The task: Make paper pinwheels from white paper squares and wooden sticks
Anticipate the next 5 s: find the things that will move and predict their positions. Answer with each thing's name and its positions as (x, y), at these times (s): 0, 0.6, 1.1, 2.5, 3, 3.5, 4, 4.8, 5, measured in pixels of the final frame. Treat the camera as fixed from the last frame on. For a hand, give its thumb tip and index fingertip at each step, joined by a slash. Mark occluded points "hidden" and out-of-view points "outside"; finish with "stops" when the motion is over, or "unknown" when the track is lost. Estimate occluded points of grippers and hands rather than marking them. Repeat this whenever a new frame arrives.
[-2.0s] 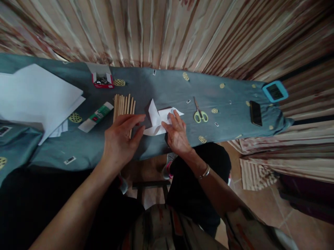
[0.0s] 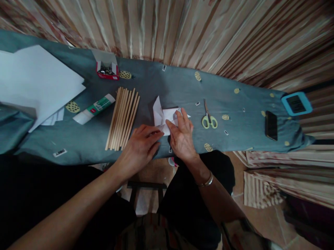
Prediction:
white paper pinwheel: (166, 122) (165, 121) (164, 122) (164, 120) (166, 121) (164, 120) (167, 116) (158, 122) (158, 123)
left hand: (159, 141)/(165, 136) (152, 133)/(158, 128) (150, 129)/(157, 125) (149, 128)/(153, 121) (150, 128)/(144, 108) (150, 127)/(139, 104) (147, 122)/(138, 106) (162, 129)/(156, 119) (159, 125)/(154, 118)
right hand: (172, 130)/(164, 121) (171, 131)/(162, 121) (176, 130)/(168, 121) (178, 130)/(169, 118) (174, 127)/(183, 113) (175, 119)/(181, 110) (185, 117)/(186, 109) (179, 125)/(178, 111) (175, 128)/(177, 112)

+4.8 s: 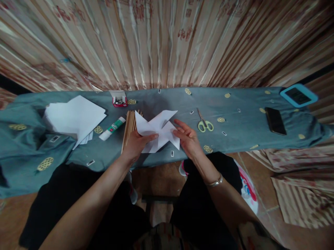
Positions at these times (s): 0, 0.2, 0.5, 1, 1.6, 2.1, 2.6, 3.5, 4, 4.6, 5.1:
white paper pinwheel: (158, 131) (158, 132) (157, 132) (153, 129) (44, 80) (28, 83) (24, 85) (38, 86) (120, 100) (133, 110) (139, 113)
small metal thumbtack: hidden hidden hidden hidden hidden hidden hidden (139, 112) (166, 129) (166, 130) (166, 133)
left hand: (160, 135)/(156, 129) (158, 133)/(155, 129) (157, 133)/(154, 129) (154, 131)/(149, 126) (61, 89)/(36, 75) (45, 92)/(21, 80) (42, 93)/(22, 87) (52, 91)/(34, 85) (124, 100)/(117, 95) (135, 112)/(130, 108) (141, 115)/(137, 113)
right hand: (173, 131)/(173, 121) (170, 133)/(172, 121) (168, 136)/(171, 122) (182, 125)/(179, 120) (155, 123)/(158, 125) (120, 104)/(119, 104) (116, 105)/(117, 106) (140, 111)/(140, 112) (168, 129)/(166, 128) (167, 132)/(165, 130) (167, 132)/(166, 133)

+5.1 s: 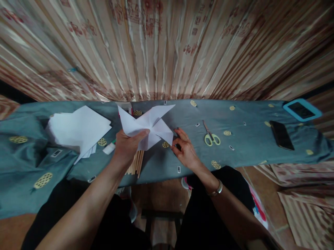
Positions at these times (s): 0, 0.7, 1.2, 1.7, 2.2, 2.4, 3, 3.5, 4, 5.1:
white paper pinwheel: (148, 128) (164, 136) (164, 137) (164, 138) (165, 140) (165, 140) (165, 140) (166, 140) (167, 140) (167, 142)
left hand: (151, 130)/(146, 128) (168, 141)/(164, 138) (169, 144)/(165, 140) (169, 144)/(165, 141) (170, 145)/(165, 141) (170, 146)/(166, 141) (171, 145)/(166, 139) (172, 146)/(167, 139) (172, 146)/(167, 139) (171, 147)/(166, 142)
right hand: (174, 145)/(172, 147) (173, 146)/(171, 148) (173, 147)/(171, 148) (173, 148)/(172, 149) (173, 148)/(172, 150) (173, 148)/(173, 148) (173, 146)/(176, 142) (171, 146)/(187, 122) (172, 146)/(186, 123) (173, 146)/(184, 125)

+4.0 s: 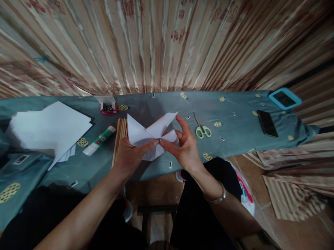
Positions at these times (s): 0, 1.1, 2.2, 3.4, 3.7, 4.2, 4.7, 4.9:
white paper pinwheel: (153, 136) (154, 138) (155, 139) (154, 141) (155, 143) (156, 144) (159, 142) (164, 139)
small metal thumbtack: (160, 141) (159, 141) (160, 143) (159, 143) (159, 145) (159, 145) (163, 141) (168, 139)
left hand: (159, 141)/(154, 134) (158, 143)/(153, 138) (158, 144)/(151, 141) (159, 145)/(152, 141) (159, 147)/(154, 143) (160, 148)/(156, 144) (157, 142)/(156, 140) (135, 130)/(140, 133)
right hand: (158, 141)/(174, 116) (160, 142)/(172, 119) (160, 144)/(171, 120) (159, 144)/(168, 123) (159, 144)/(168, 124) (160, 145)/(167, 125) (163, 142)/(170, 124) (169, 139)/(177, 121)

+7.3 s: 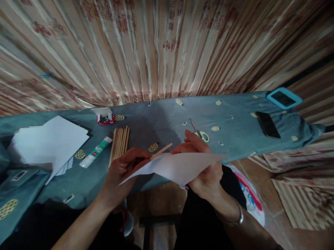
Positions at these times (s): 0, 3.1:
left hand: (152, 162)/(151, 162) (140, 166)/(146, 163)
right hand: (181, 159)/(190, 131) (172, 165)/(180, 135)

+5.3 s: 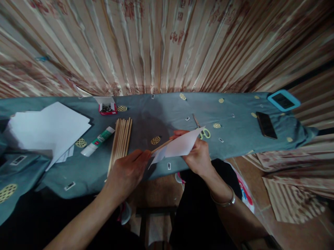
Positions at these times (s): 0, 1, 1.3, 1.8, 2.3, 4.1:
white paper pinwheel: (175, 147) (174, 141) (171, 139) (173, 146) (171, 146) (149, 113)
thin wooden stick: (154, 151) (154, 144) (152, 142) (154, 145) (153, 146) (133, 142)
left hand: (146, 159)/(151, 156) (145, 150)/(150, 149) (145, 148)/(148, 148) (145, 152)/(150, 154) (148, 152)/(148, 156) (145, 143)/(143, 144)
right hand: (176, 148)/(173, 134) (180, 141)/(169, 135) (179, 140)/(166, 132) (176, 143)/(171, 127) (173, 143)/(169, 128) (183, 121)/(187, 109)

